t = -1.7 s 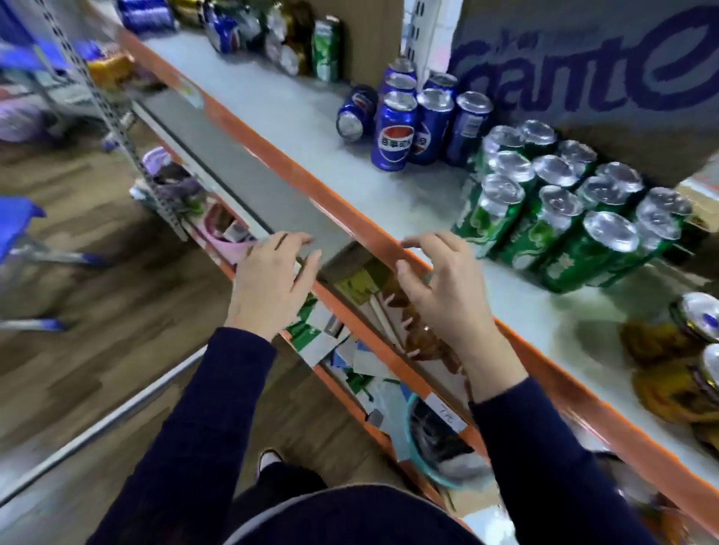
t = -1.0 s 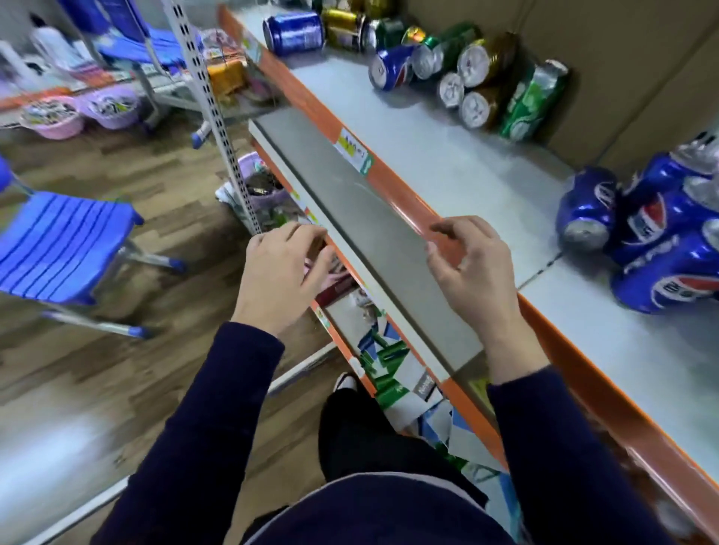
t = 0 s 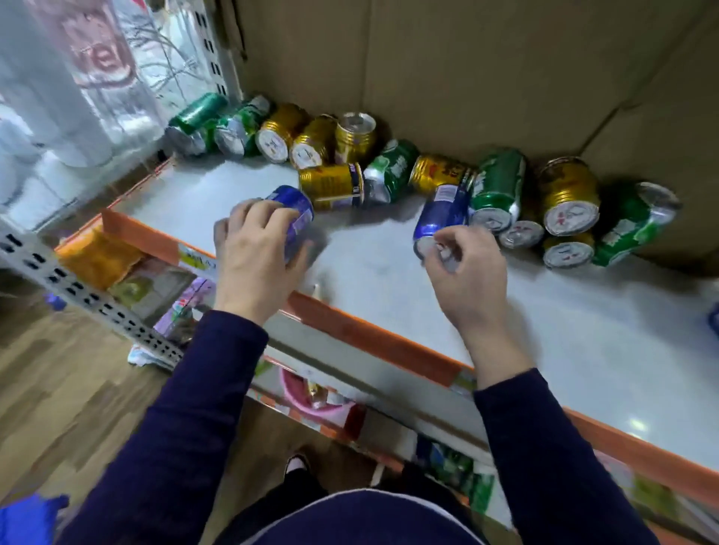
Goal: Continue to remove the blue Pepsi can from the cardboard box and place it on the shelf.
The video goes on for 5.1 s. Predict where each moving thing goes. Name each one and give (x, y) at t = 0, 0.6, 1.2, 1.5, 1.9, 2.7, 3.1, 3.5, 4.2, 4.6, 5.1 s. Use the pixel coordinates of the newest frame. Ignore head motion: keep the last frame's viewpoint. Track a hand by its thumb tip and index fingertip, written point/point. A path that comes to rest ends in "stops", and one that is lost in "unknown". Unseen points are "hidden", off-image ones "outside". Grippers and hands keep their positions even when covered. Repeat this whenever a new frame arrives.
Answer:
blue Pepsi can: (288, 212) (276, 194) (295, 225) (389, 267) (671, 457) outside outside outside outside outside outside
blue Pepsi can: (442, 217) (437, 218) (461, 265) (550, 335) outside outside outside outside outside stops
left hand: (307, 245)/(289, 216) (293, 210)/(273, 196) (320, 224)/(301, 207) (416, 268)/(391, 239) outside/(693, 409) outside outside outside outside outside (643, 289)/(644, 266)
right hand: (433, 245)/(440, 237) (416, 232)/(458, 232) (449, 286)/(460, 268) (537, 369)/(546, 325) outside outside outside outside outside outside outside

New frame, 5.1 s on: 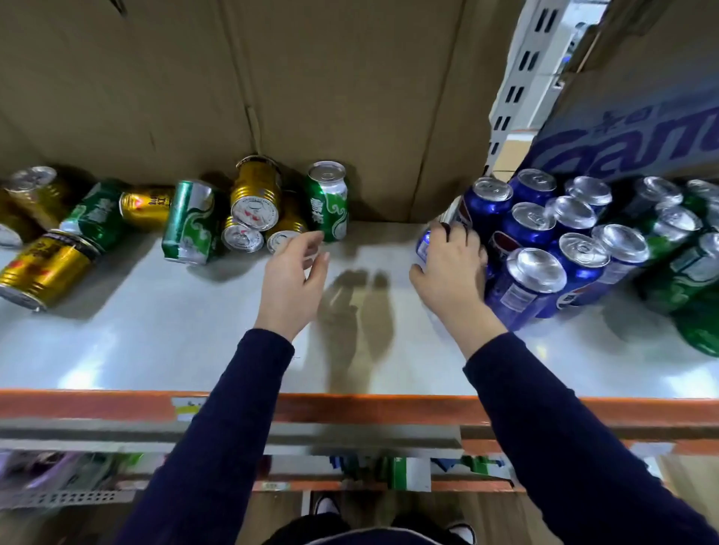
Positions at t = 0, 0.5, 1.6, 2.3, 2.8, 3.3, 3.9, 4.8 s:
blue Pepsi can: (431, 242) (427, 250) (431, 215) (434, 209) stops
green Sprite can: (328, 200) (331, 193) (352, 243) (353, 260) (565, 314) outside outside outside
left hand: (321, 253)/(321, 232) (347, 195)/(308, 167) (371, 246)/(339, 220) (380, 263)/(353, 237) (625, 335)/(576, 289) outside outside outside
right hand: (419, 265)/(439, 228) (412, 249)/(457, 197) (423, 218)/(445, 183) (472, 213)/(468, 200) (686, 352)/(685, 330) outside outside outside

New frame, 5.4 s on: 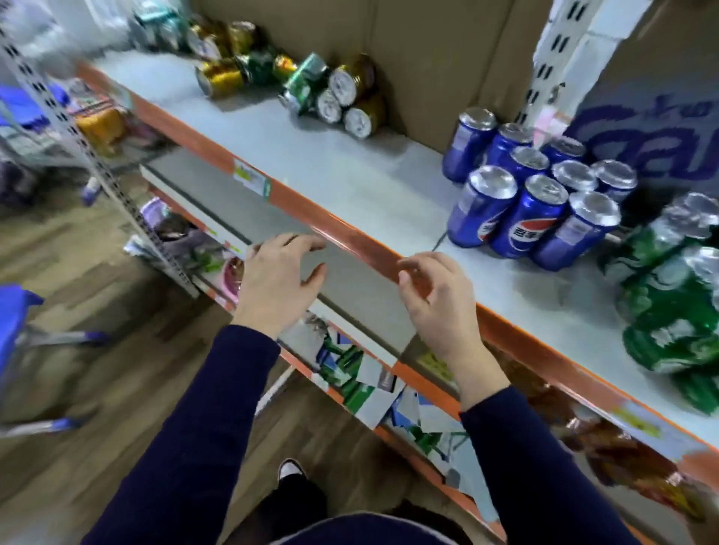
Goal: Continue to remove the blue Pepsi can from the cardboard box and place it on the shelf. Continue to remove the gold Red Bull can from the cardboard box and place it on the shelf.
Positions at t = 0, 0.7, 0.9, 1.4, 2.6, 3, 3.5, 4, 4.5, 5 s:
green Sprite can: (303, 83) (303, 83) (303, 83) (303, 83) (284, 87) (346, 130) (532, 317) outside outside outside
gold Red Bull can: (352, 79) (352, 79) (347, 84) (355, 83) (334, 132) (389, 187) (602, 437) outside outside outside
left hand: (322, 264)/(321, 244) (250, 139)/(252, 128) (254, 117)/(257, 108) (268, 92)/(270, 79) (279, 99)/(287, 74) (345, 125)/(363, 112) (557, 341)/(572, 299) outside outside outside
right hand: (403, 275)/(400, 267) (327, 116)/(338, 103) (323, 100)/(343, 66) (331, 93)/(348, 55) (314, 115)/(343, 105) (371, 167)/(403, 161) (595, 410)/(667, 425) outside outside outside

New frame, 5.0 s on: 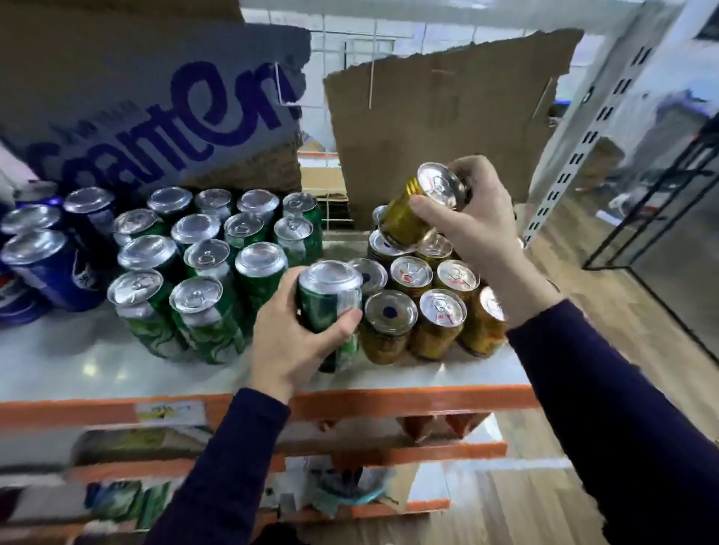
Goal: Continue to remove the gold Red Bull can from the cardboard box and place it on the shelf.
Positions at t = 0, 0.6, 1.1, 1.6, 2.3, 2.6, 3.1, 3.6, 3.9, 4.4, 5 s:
green Sprite can: (330, 312) (306, 336) (264, 316) (260, 322) stops
gold Red Bull can: (420, 206) (343, 253) (340, 260) stops
left hand: (358, 313)/(329, 276) (336, 332)/(289, 304) (285, 331)/(246, 285) (274, 333)/(243, 279) (68, 482)/(47, 456) outside outside outside outside outside outside
right hand: (409, 197)/(440, 174) (333, 255)/(333, 235) (341, 279)/(345, 253) (342, 291)/(345, 262) (200, 413)/(187, 403) outside outside outside outside outside outside

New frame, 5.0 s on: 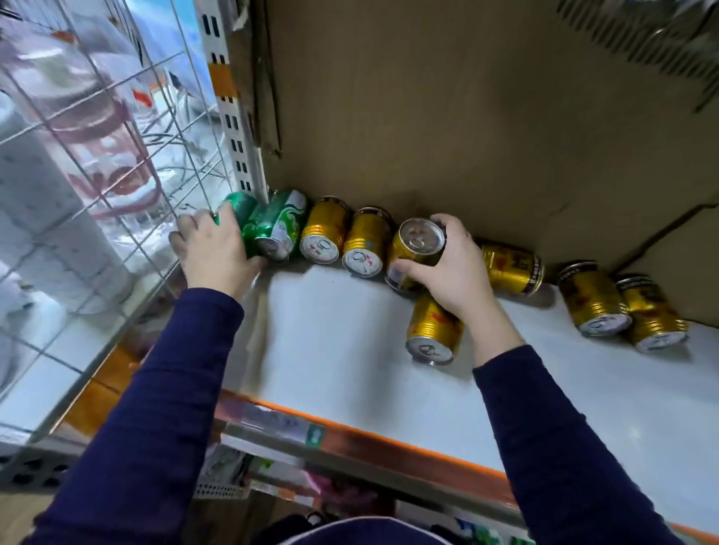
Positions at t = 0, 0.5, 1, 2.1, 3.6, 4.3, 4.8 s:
green Sprite can: (237, 214) (227, 253) (343, 291) (455, 320) outside outside outside
gold Red Bull can: (415, 254) (422, 254) (488, 281) (609, 380) outside outside outside
left hand: (260, 260)/(224, 217) (237, 255)/(224, 256) (345, 304)/(341, 277) (517, 339)/(481, 286) outside outside outside
right hand: (395, 263)/(428, 220) (400, 264)/(436, 220) (461, 282)/(513, 242) (595, 388)/(642, 349) outside outside outside

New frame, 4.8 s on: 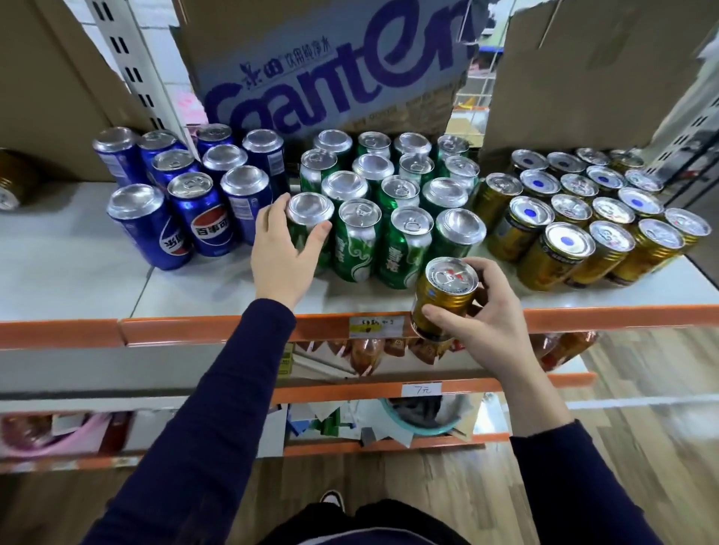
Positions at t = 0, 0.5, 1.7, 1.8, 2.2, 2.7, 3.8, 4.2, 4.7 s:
gold Red Bull can: (444, 298) (545, 272) (491, 161) (492, 160) (493, 164) (493, 164) hidden hidden hidden
left hand: (324, 221)/(287, 193) (433, 211)/(411, 182) (480, 207)/(456, 193) (480, 207)/(455, 193) (475, 215)/(451, 198) (158, 359)/(148, 346) outside outside outside
right hand: (422, 311)/(451, 267) (535, 276)/(557, 229) (487, 162)/(483, 152) (490, 159)/(484, 152) (501, 159)/(491, 150) (299, 280)/(286, 265) outside outside outside

